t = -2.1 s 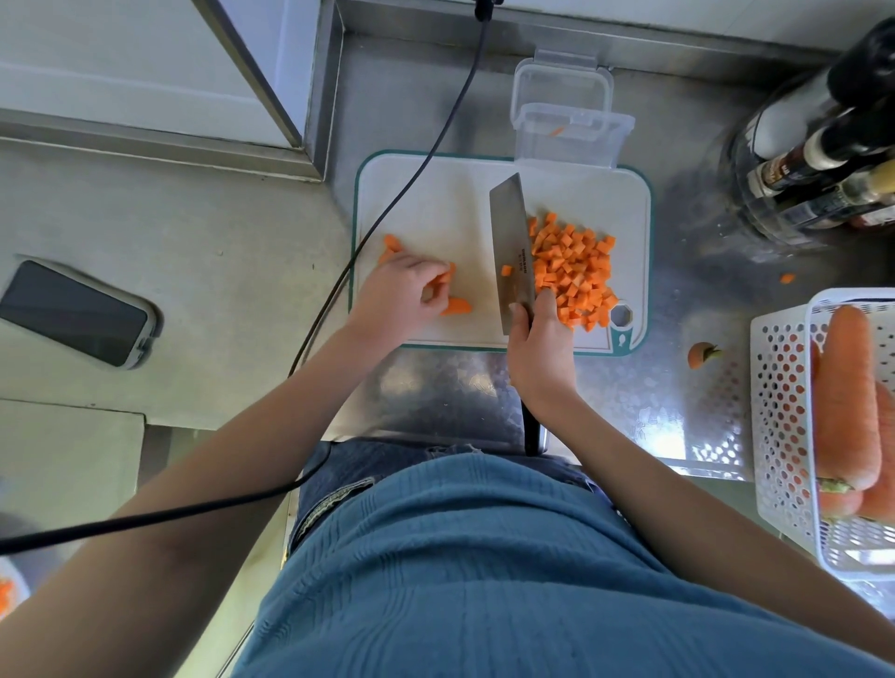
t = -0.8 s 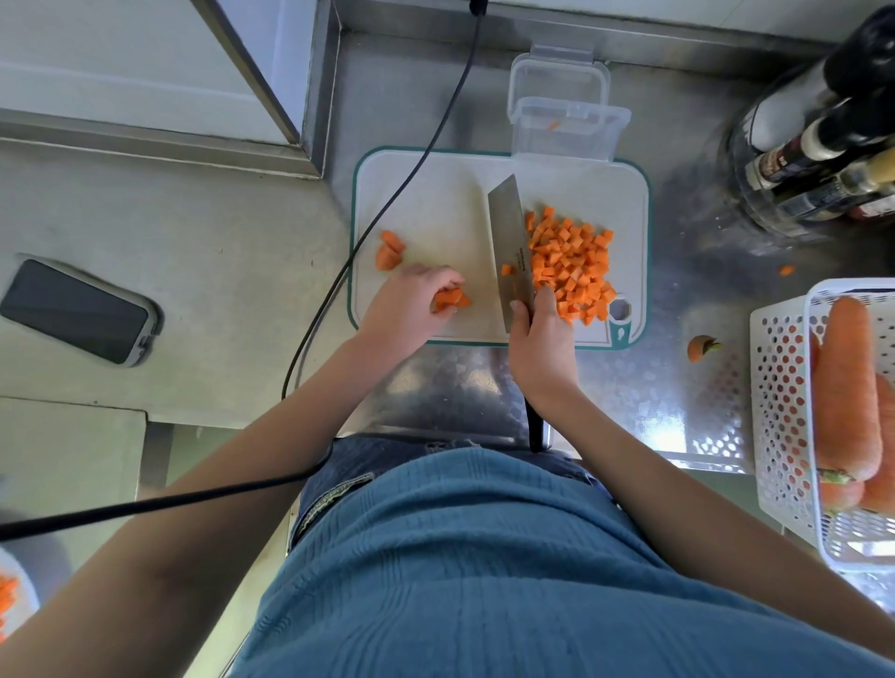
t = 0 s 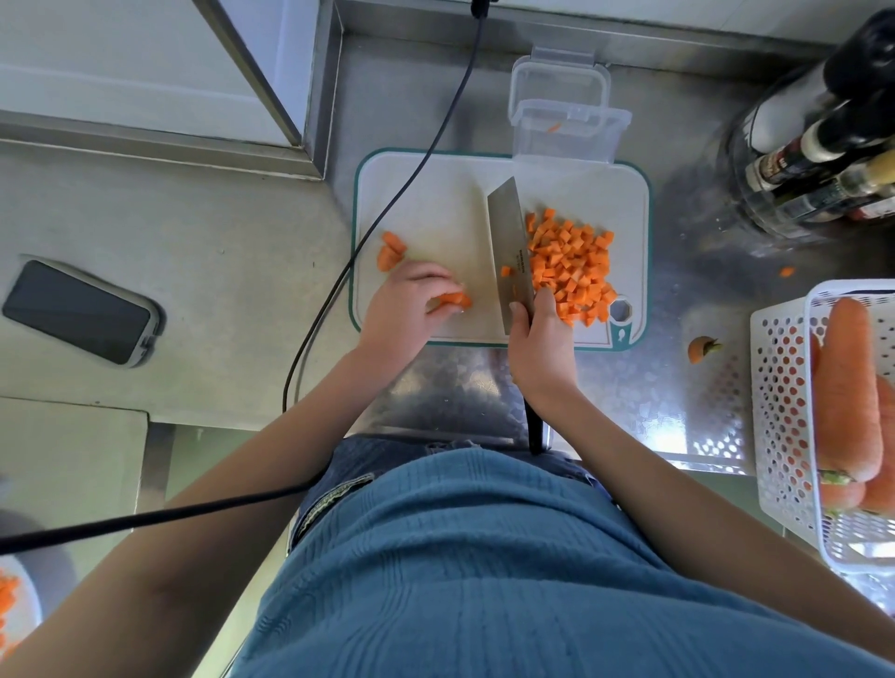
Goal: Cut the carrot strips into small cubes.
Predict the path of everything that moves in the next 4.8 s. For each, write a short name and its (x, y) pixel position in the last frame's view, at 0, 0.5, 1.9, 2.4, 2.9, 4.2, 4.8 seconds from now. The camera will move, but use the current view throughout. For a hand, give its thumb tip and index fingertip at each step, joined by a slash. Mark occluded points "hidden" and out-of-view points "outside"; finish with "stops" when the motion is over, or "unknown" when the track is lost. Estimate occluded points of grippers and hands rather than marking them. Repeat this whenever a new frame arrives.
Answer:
cleaver with black handle: (516, 274) (514, 274) (501, 272) (496, 276) (496, 278) (497, 278) (478, 266)
left hand: (455, 309)/(456, 285) (430, 306)/(455, 310) (453, 296)/(448, 298) (467, 313)/(445, 284) (465, 315)/(453, 288) (464, 315)/(456, 288) (435, 303)/(435, 313)
right hand: (521, 303)/(523, 310) (519, 303)/(521, 308) (508, 301)/(511, 309) (502, 302)/(504, 307) (501, 304)/(504, 311) (501, 305)/(505, 312) (486, 301)/(490, 315)

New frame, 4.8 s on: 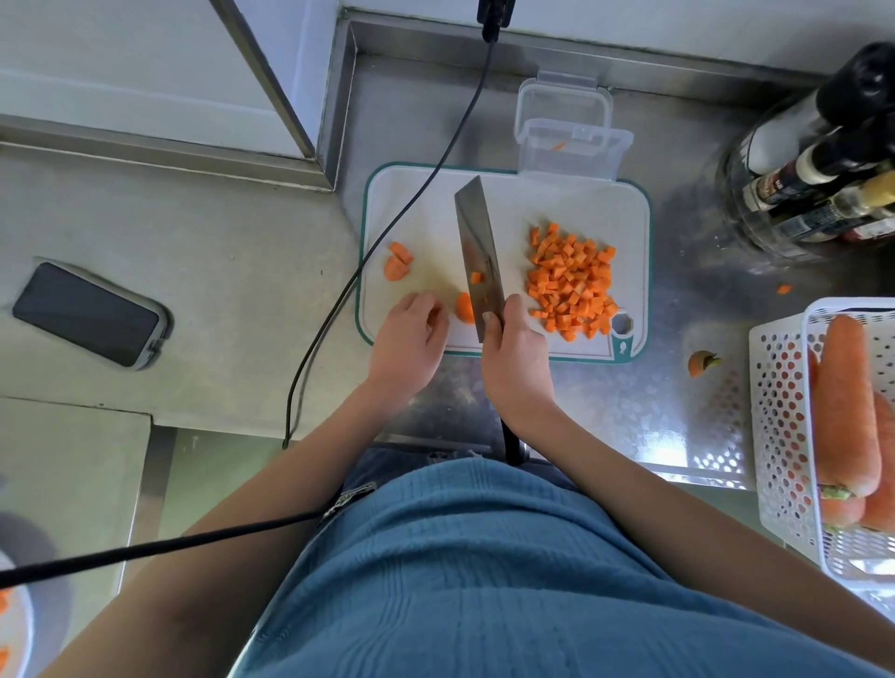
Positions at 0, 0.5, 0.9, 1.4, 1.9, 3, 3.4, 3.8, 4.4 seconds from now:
cleaver with black handle: (484, 277) (470, 277) (459, 279) (500, 276) (536, 274) (486, 274) (473, 275) (484, 277) (466, 275)
left hand: (441, 313)/(440, 322) (456, 303)/(451, 320) (452, 303)/(451, 308) (450, 310)/(448, 314) (478, 316)/(489, 297) (464, 326)/(461, 306) (465, 325)/(463, 319) (456, 325)/(448, 302) (460, 325)/(457, 318)
right hand: (491, 311)/(495, 325) (485, 324)/(484, 321) (483, 340)/(478, 319) (507, 305)/(510, 315) (540, 302)/(543, 314) (494, 309)/(498, 316) (494, 319)/(492, 318) (494, 312)/(498, 319) (492, 318)/(492, 310)

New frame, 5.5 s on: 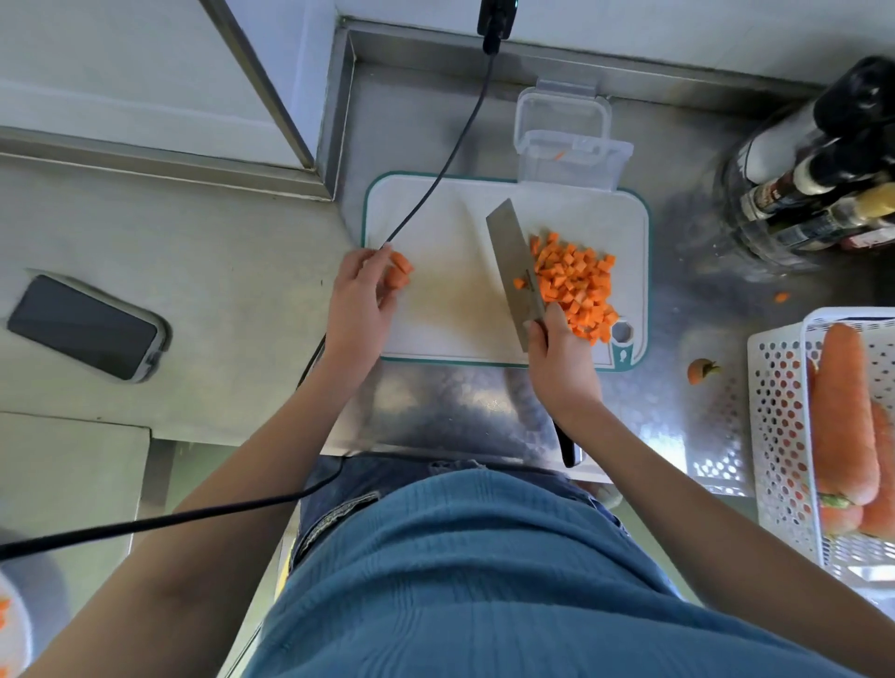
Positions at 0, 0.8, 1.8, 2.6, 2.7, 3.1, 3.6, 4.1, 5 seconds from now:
cleaver with black handle: (523, 294) (506, 295) (476, 284) (480, 285) (476, 287) (472, 285) (471, 288) stops
short carrot pieces: (397, 271) (446, 312) (463, 316) stops
left hand: (387, 286)/(400, 254) (455, 329)/(448, 304) (464, 332)/(459, 313) (462, 331)/(454, 310) (463, 330)/(455, 311) (463, 327)/(455, 312) (460, 324)/(456, 312) (460, 324)/(455, 313) (458, 322)/(453, 321)
right hand: (536, 323)/(538, 332) (518, 326)/(519, 335) (492, 326)/(495, 322) (490, 321)/(494, 325) (489, 324)/(494, 325) (492, 324)/(498, 320) (483, 323)/(491, 322) (488, 321)/(496, 321) (482, 327)/(489, 326)

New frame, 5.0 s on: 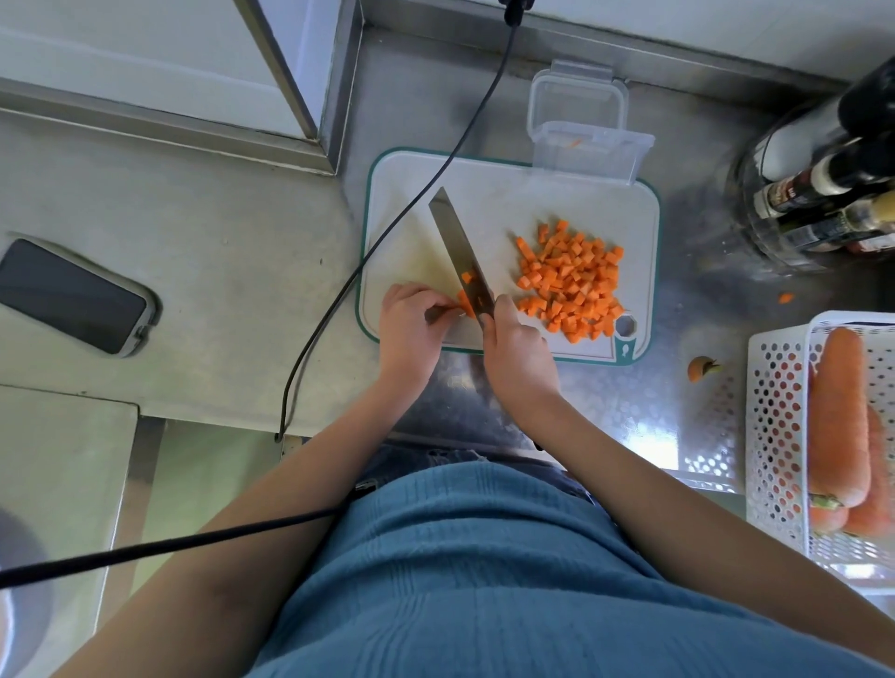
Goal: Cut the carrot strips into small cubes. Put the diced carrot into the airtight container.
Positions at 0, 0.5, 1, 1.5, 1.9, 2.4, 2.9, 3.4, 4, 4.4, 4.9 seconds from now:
cleaver with black handle: (468, 274) (517, 278) (554, 320) (566, 319) (558, 328) (563, 329) (571, 294) (603, 272) (621, 290) (640, 317) (661, 311)
clear plastic container with hinged lid: (586, 141) (586, 141) (586, 141) (586, 141) (586, 141) (586, 141) (586, 141) (586, 141) (586, 141) (586, 137) (455, 274)
short carrot pieces: (464, 302) (497, 292) hidden hidden hidden hidden hidden hidden hidden hidden hidden
left hand: (461, 309)/(455, 308) (491, 297)/(482, 299) (521, 329)/(518, 320) (546, 318)/(540, 319) (555, 307)/(546, 312) (563, 301)/(554, 312) (498, 317)/(547, 277) (502, 317)/(558, 267) (536, 186)/(565, 132) (568, 166)/(565, 159) (464, 353)/(468, 360)
right hand: (485, 315)/(492, 314) (542, 315)/(552, 304) (586, 363)/(591, 319) (591, 361)/(599, 316) (582, 363)/(590, 317) (586, 376)/(599, 326) (607, 299)/(594, 313) (636, 279)/(617, 297) (654, 303)/(640, 314) (670, 330)/(655, 340) (691, 320)/(663, 336)

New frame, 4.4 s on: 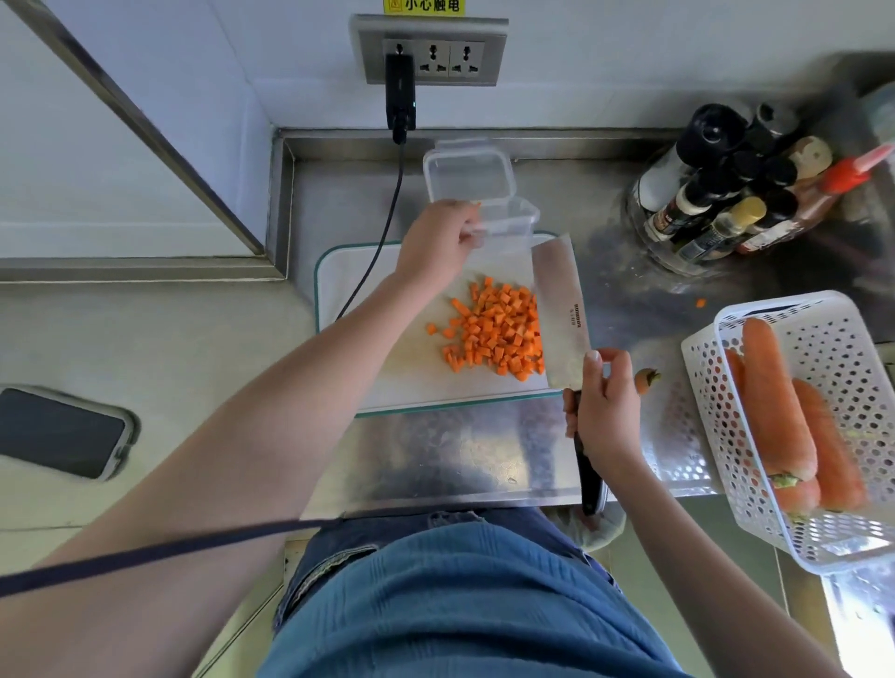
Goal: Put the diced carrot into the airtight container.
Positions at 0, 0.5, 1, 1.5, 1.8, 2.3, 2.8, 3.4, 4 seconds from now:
cleaver with black handle: (565, 344) (583, 335) (576, 359) (597, 367) (583, 368) (572, 366) (548, 363) (548, 357) (489, 317)
clear plastic container with hinged lid: (484, 210) (397, 341) (343, 351) (352, 344) (352, 322) (338, 338) (349, 336) stops
pile of diced carrot: (498, 330) (498, 330) (498, 330) (498, 330) (498, 330) (498, 330) (503, 324) (480, 315) (471, 326)
left hand: (474, 234)/(472, 229) (417, 408)/(422, 414) (397, 420)/(389, 400) (400, 408)/(396, 375) (411, 384)/(401, 337) (413, 348)/(379, 289) (513, 363)/(505, 312) (543, 299)/(539, 297) (470, 250)/(469, 252)
right hand: (591, 350)/(584, 361) (608, 338)/(591, 357) (601, 361)/(586, 379) (621, 372)/(603, 389) (605, 374)/(587, 386) (596, 372)/(576, 385) (569, 364)/(555, 361) (563, 364)/(548, 382) (511, 325)/(492, 348)

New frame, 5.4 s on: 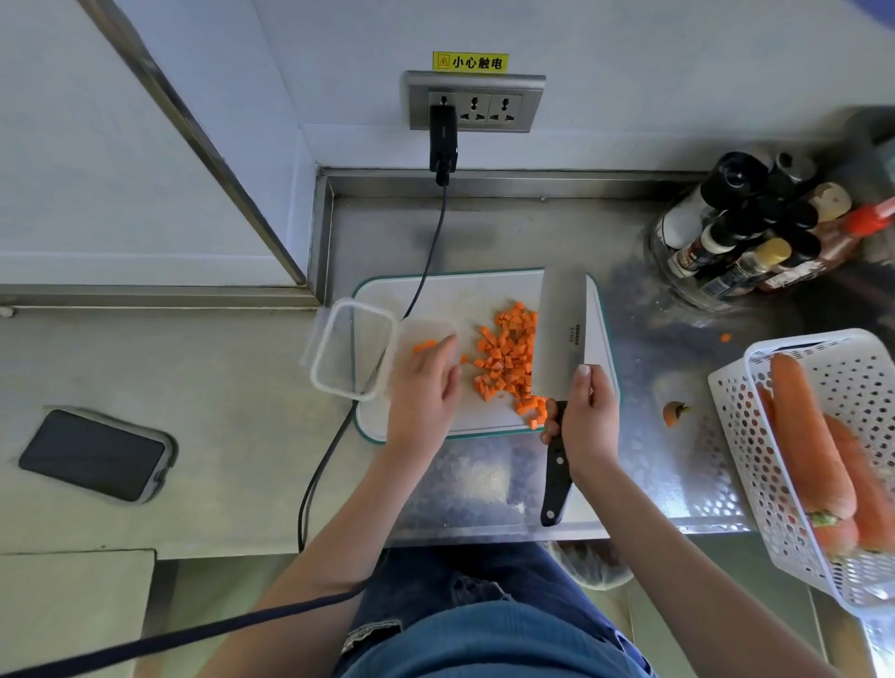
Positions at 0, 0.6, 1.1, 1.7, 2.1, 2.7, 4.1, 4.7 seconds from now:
cleaver with black handle: (559, 363) (554, 365) (561, 363) (602, 379) (616, 362) (604, 379) (495, 362) (457, 387)
clear plastic container with hinged lid: (396, 352) (389, 351) (404, 392) (398, 345) stops
pile of diced carrot: (509, 358) (509, 358) (509, 358) (509, 358) (520, 350) (532, 344) (488, 309) (453, 331)
left hand: (457, 368)/(454, 337) (414, 446)/(443, 405) (434, 438)/(432, 415) (451, 399)/(450, 363) (541, 449)/(547, 384) (550, 380)/(523, 330) (489, 326)/(473, 289) (438, 351)/(427, 320)
right hand: (582, 365)/(564, 386) (577, 367)/(560, 387) (584, 368)/(566, 386) (625, 383)/(605, 400) (638, 360)/(625, 382) (628, 381)/(613, 400) (509, 374)/(491, 398) (473, 403)/(454, 422)

